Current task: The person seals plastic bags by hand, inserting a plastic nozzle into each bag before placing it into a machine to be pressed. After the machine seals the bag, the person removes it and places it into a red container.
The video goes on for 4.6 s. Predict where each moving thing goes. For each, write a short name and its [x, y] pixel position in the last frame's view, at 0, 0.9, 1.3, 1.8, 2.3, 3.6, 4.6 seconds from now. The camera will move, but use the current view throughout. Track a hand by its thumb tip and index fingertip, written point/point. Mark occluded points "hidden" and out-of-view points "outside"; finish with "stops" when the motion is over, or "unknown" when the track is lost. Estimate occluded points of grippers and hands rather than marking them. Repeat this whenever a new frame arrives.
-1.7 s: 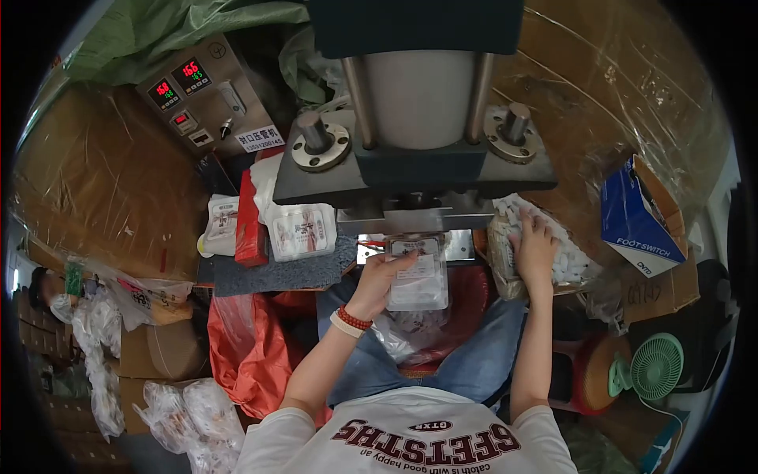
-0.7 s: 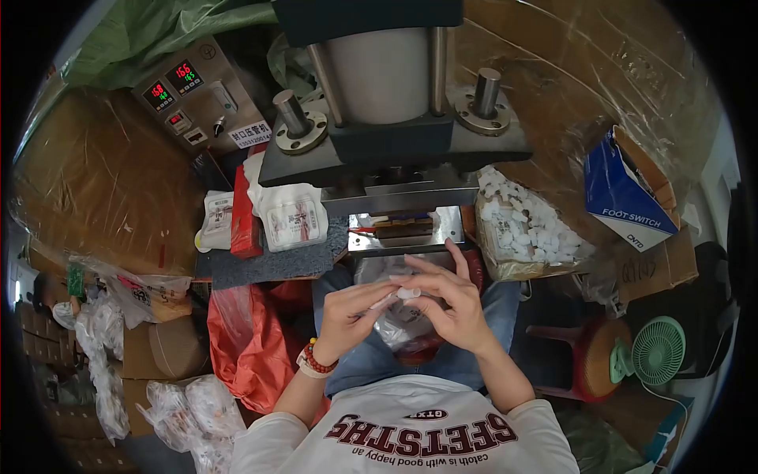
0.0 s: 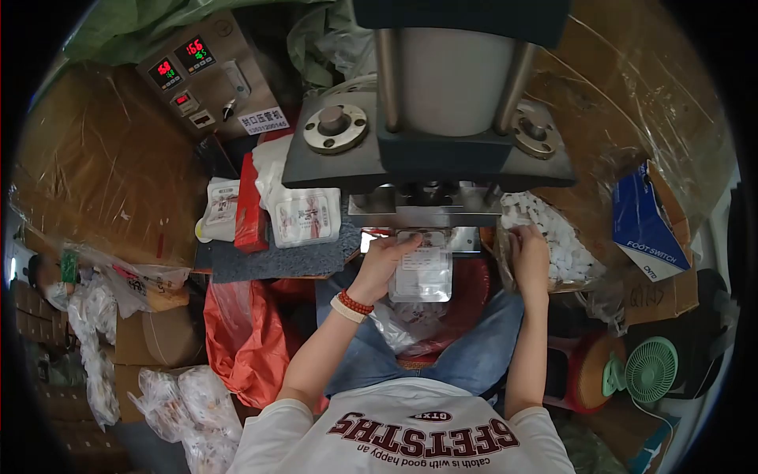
printed plastic pouch: [306, 218] [412, 320] [417, 313] [421, 265] [423, 265] hidden hidden
printed plastic pouch: hidden [308, 219] [308, 219] [308, 219] [324, 255] [422, 264] hidden
printed plastic pouch: hidden hidden hidden hidden [307, 216] [307, 216] [393, 291]
left hand: [416, 235]/[420, 244] [404, 317]/[419, 303] [409, 308]/[421, 294] [421, 249]/[426, 256] [333, 283]/[330, 251] [386, 236]/[385, 239] [385, 308]/[399, 291]
right hand: [511, 239]/[515, 225] [440, 321]/[435, 307] [443, 310]/[442, 291] [516, 221]/[521, 207] [533, 250]/[530, 238] [516, 237]/[518, 227] [483, 312]/[473, 293]

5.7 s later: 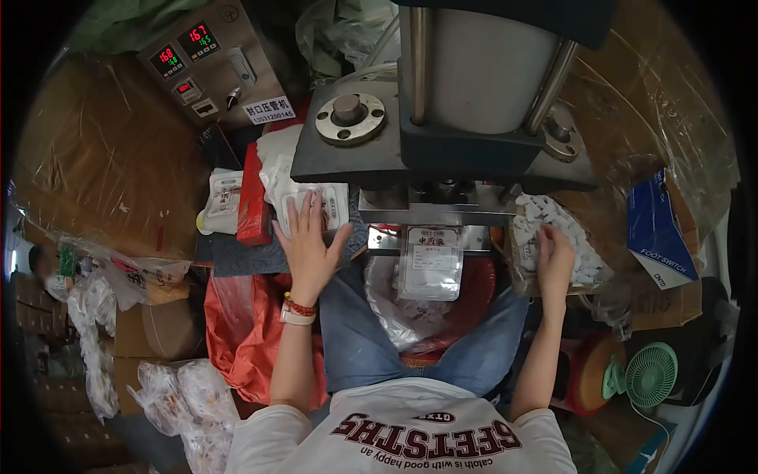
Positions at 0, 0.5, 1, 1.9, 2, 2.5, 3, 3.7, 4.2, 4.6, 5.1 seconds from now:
printed plastic pouch: [315, 209] [393, 299] [449, 289] [445, 264] [445, 264] hidden hidden hidden hidden hidden hidden
printed plastic pouch: hidden [319, 216] [319, 216] [373, 281] [396, 294] [462, 304] [435, 264] [450, 267] hidden hidden hidden
printed plastic pouch: hidden hidden hidden [318, 212] [318, 212] [318, 212] [318, 212] [375, 280] [429, 305] [434, 293] [439, 264]
white plastic nozzle: hidden [440, 299] [441, 236] [443, 232] [444, 232] hidden hidden hidden hidden hidden hidden
white plastic nozzle: hidden hidden hidden [450, 288] [433, 306] [457, 261] hidden hidden hidden hidden hidden
white plastic nozzle: hidden hidden hidden hidden hidden hidden hidden hidden [507, 315] [442, 251] [445, 246]
left hand: [344, 226]/[322, 202] [369, 301]/[383, 284] [432, 270]/[435, 279] [360, 291]/[373, 275] [385, 305]/[401, 289] [444, 295]/[446, 296] [424, 242]/[429, 246] [367, 301]/[376, 282] [412, 311]/[429, 296] [425, 292]/[428, 287] [410, 241]/[414, 242]
right hand: [542, 234]/[544, 226] [438, 307]/[442, 288] [516, 266]/[530, 238] [452, 295]/[465, 258] [433, 315]/[433, 280] [477, 286]/[501, 242] [531, 250]/[535, 243] [478, 319]/[487, 306] [475, 317]/[490, 303] [461, 276]/[479, 239] [525, 238]/[530, 216]

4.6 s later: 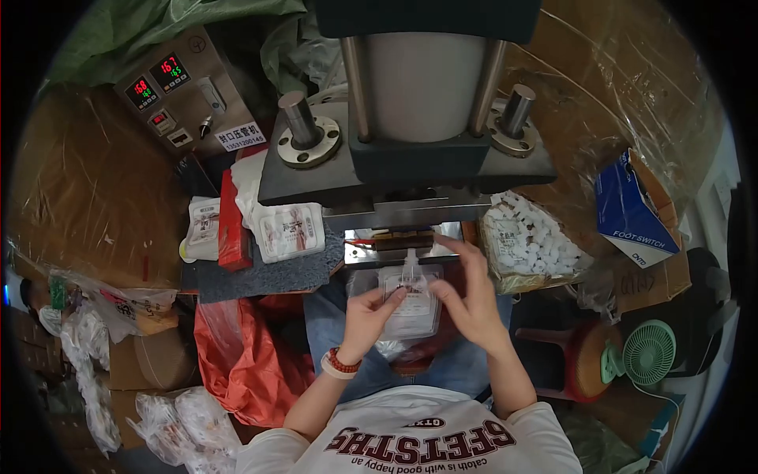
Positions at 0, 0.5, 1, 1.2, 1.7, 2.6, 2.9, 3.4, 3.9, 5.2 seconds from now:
printed plastic pouch: [410, 300] [412, 271] [412, 271] [412, 271] hidden hidden hidden hidden hidden hidden
printed plastic pouch: [291, 231] [291, 231] [329, 283] [376, 308] [413, 284] [415, 273] hidden hidden hidden hidden
printed plastic pouch: hidden hidden [293, 234] [293, 234] [293, 234] [359, 295] [419, 330] [410, 273] [408, 273] hidden
printed plastic pouch: hidden hidden hidden hidden hidden [295, 236] [295, 236] [295, 236] [314, 274] [406, 271]
white plastic nozzle: hidden hidden [488, 288] [413, 324] [407, 238] hidden hidden hidden hidden hidden
white plastic nozzle: hidden hidden hidden hidden hidden [450, 297] [434, 320] hidden hidden hidden
left hand: [404, 300]/[406, 296] [384, 252]/[389, 253] [330, 303]/[336, 285] [373, 326]/[389, 307] [402, 255]/[409, 260] [349, 306]/[359, 288] [403, 330]/[409, 318] [400, 253]/[406, 260] [310, 300]/[313, 280] [399, 255]/[405, 263]
right hand: [433, 281]/[447, 243] [499, 237]/[501, 215] [479, 297]/[481, 273] [420, 328]/[421, 314] [513, 239]/[519, 221] [453, 301]/[453, 285] [444, 324]/[437, 305] [494, 236]/[494, 228] [496, 258]/[492, 244] [520, 243]/[531, 230]

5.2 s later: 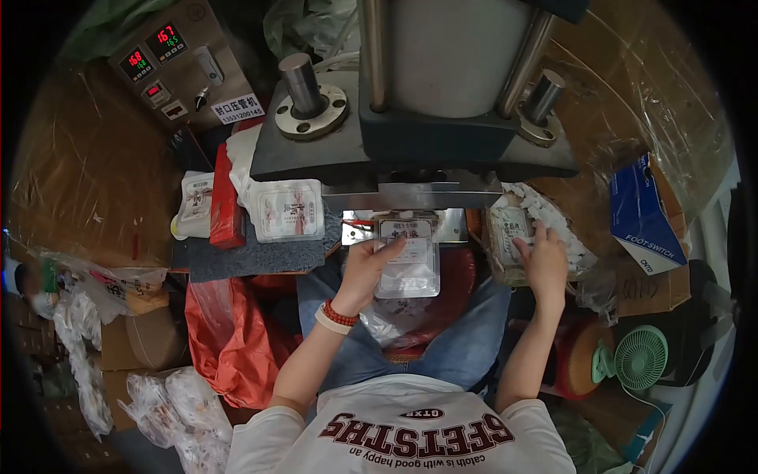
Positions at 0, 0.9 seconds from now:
printed plastic pouch: [289, 211] [375, 290]
left hand: [400, 239]/[406, 247] [357, 303]/[375, 286]
right hand: [526, 235]/[537, 223] [426, 310]/[433, 295]

